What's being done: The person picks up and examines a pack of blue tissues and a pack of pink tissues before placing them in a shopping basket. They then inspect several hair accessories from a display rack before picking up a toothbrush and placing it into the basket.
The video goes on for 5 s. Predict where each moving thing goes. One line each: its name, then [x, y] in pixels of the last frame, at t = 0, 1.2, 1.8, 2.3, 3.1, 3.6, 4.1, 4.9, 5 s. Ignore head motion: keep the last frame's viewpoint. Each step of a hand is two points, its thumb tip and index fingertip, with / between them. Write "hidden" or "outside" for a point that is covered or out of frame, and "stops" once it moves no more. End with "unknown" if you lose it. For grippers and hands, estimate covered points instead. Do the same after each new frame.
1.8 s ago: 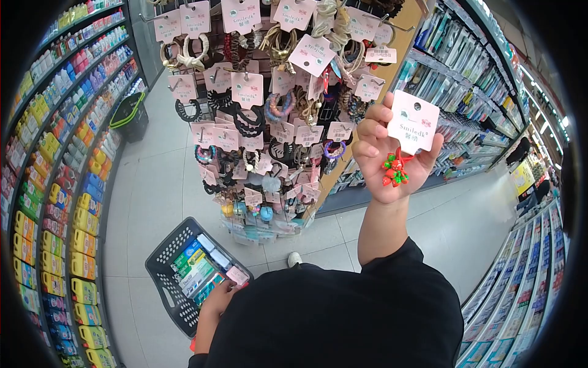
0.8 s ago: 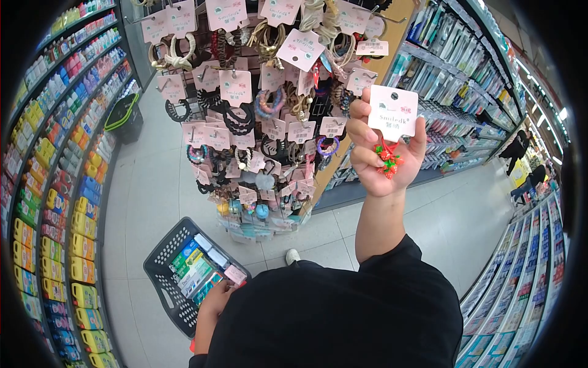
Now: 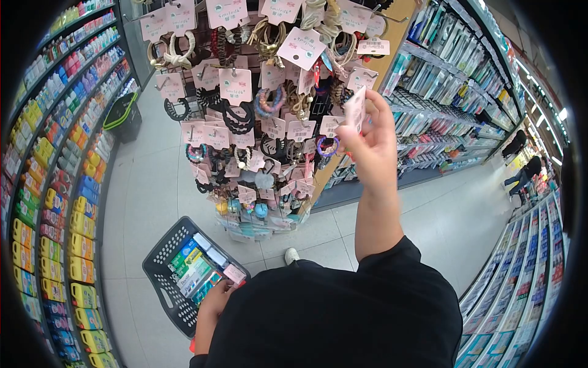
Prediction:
red strawberry hair tie on card: [354, 118] [371, 125] [376, 125] [387, 92] [363, 93] stops
black beaded hair ties on card: [236, 100] [236, 100] [236, 100] [236, 100] [236, 100] [236, 100] [239, 103] [364, 200] [370, 198]
left hand: [237, 288]/[231, 285] [237, 287]/[232, 285] [238, 286]/[233, 285] [239, 287]/[233, 286] [235, 288]/[231, 285] [257, 273]/[256, 267] [260, 277]/[256, 270] [312, 236]/[330, 238] [331, 232]/[343, 239]
right hand: [343, 125]/[361, 90] [393, 113]/[355, 96] [400, 111]/[353, 97] [376, 84]/[395, 77] [350, 97]/[373, 86] [262, 110]/[274, 91] [253, 77]/[251, 85] [361, 198]/[347, 184] [366, 191]/[354, 186]

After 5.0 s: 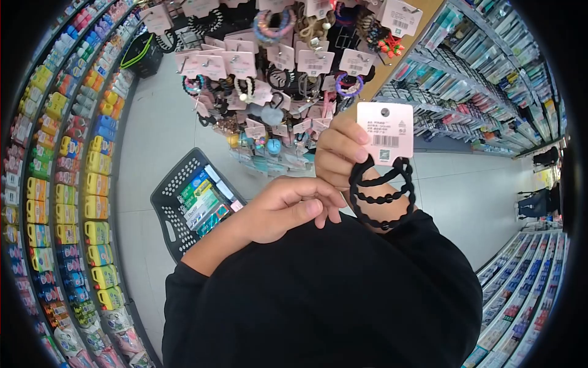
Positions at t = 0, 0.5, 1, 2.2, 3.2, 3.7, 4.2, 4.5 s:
black beaded hair ties on card: [384, 164] [315, 155] [220, 35] [230, 18] stops
black-and-white braided hair ties on card: [161, 29] [161, 29] [161, 29] [159, 30] [130, 46] [171, 94] [239, 163] [245, 161]
left hand: [317, 200]/[340, 206] [315, 152]/[316, 138] [213, 26]/[205, 18] [187, 28]/[136, 36] [143, 48]/[114, 51] [135, 110]/[190, 58] [185, 153]/[279, 123] [188, 156]/[282, 124]
right hand: [381, 153]/[365, 142] [329, 143]/[329, 147] [332, 166]/[327, 165] [294, 182]/[291, 187] [307, 194]/[304, 201] [299, 191]/[297, 195] [294, 187]/[286, 182] [300, 184]/[292, 184]

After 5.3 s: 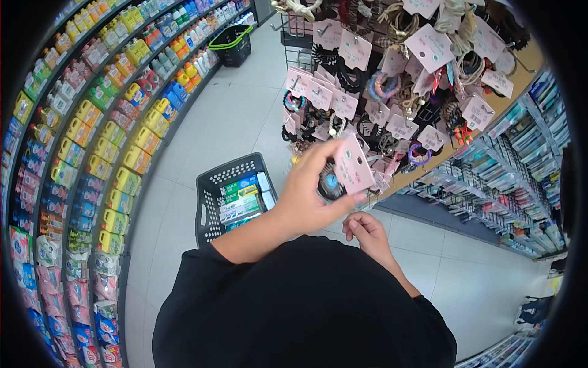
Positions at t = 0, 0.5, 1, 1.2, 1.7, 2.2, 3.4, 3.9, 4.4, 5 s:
black-and-white braided hair ties on card: [345, 171] [307, 112] [268, 48] [270, 45] [293, 40] stops
brown smiley hair tie on card: [319, 102] [319, 102] [319, 102] [319, 102] [319, 102] [319, 102] [302, 122] [316, 166] [318, 122] [314, 106]
left hand: [355, 198]/[349, 142] [317, 127]/[286, 83] [289, 56]/[245, 31] [291, 51]/[253, 33] [296, 60]/[254, 39] [319, 129]/[296, 106] [267, 129]/[328, 98] [256, 172]/[355, 158] [333, 136]/[313, 112] [328, 117]/[300, 100]
right hand: [351, 222]/[345, 223] [348, 221]/[342, 224] [354, 224]/[349, 226] [355, 225]/[350, 227] [354, 226]/[349, 228] [349, 229]/[344, 231] [352, 231]/[347, 233] stops

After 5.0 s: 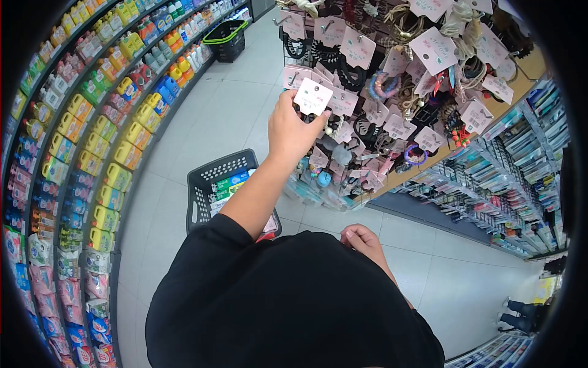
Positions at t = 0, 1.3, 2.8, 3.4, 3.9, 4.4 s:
purple hair tie set on card: [423, 147] [423, 147] [473, 213] [426, 167] [425, 164] [418, 145]
left hand: [326, 115]/[298, 97] [333, 158]/[316, 135] [372, 196]/[371, 190] [378, 213]/[378, 207] [364, 216]/[365, 209] [343, 225]/[344, 219]
right hand: [348, 232]/[342, 235] [432, 171]/[433, 163] [471, 208]/[469, 209] [442, 166]/[435, 164] [443, 160]/[436, 158] [432, 144]/[427, 144]

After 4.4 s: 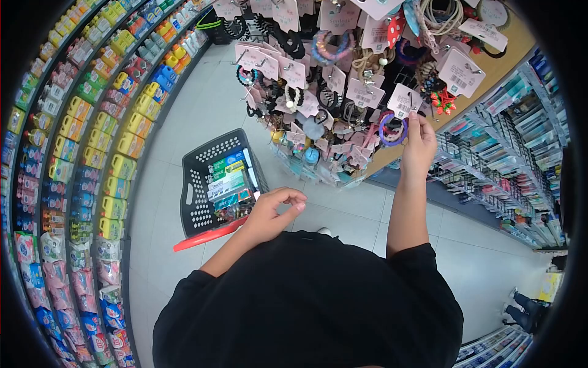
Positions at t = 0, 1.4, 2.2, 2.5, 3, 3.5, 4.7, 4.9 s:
dark brown charm hair tie on card: hidden [351, 167] [318, 173] [331, 186] [355, 172] [355, 158] stops
hair ties with green and purple beads on card: hidden [308, 146] [308, 146] [308, 146] [308, 146] [308, 146] [288, 142] [270, 145]
left hand: [301, 206]/[304, 200] [251, 196]/[253, 191] [272, 180]/[284, 182] [272, 183]/[283, 184] [264, 189]/[274, 189] [244, 194]/[253, 192] [242, 195]/[250, 193] [241, 190]/[251, 184]
right hand: [413, 113]/[408, 114] [367, 167]/[363, 168] [351, 176]/[345, 168] [356, 173]/[350, 173] [370, 168]/[364, 168] [367, 165]/[367, 167] [298, 144]/[297, 145] [286, 145]/[283, 145]

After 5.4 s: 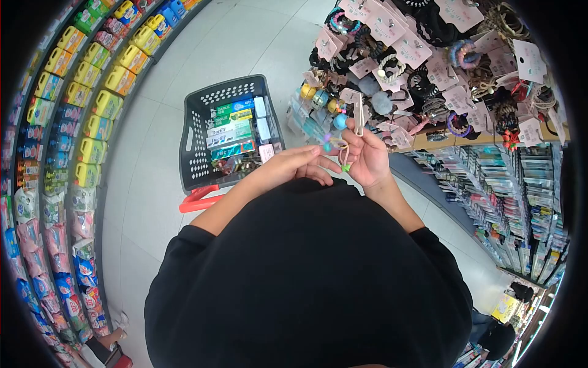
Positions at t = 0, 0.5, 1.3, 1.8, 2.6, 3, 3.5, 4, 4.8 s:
hair ties with green and purple beads on card: [349, 138] [349, 145] [334, 132] [359, 128] [341, 112] [342, 107] [340, 97] [340, 97] hidden
left hand: [317, 145]/[338, 154] [319, 151]/[331, 147] [316, 145]/[326, 146] [314, 142]/[325, 148] [292, 141]/[295, 148] [294, 143]/[299, 149] [288, 142]/[292, 148] [252, 149]/[255, 162] [218, 233]/[214, 223]
right hand: [364, 121]/[352, 121] [362, 130]/[353, 134] [352, 118]/[341, 119] [369, 119]/[355, 125] [348, 119]/[346, 118] [350, 113]/[348, 114] [325, 140]/[326, 140] [246, 171]/[247, 161] [238, 200]/[241, 207]

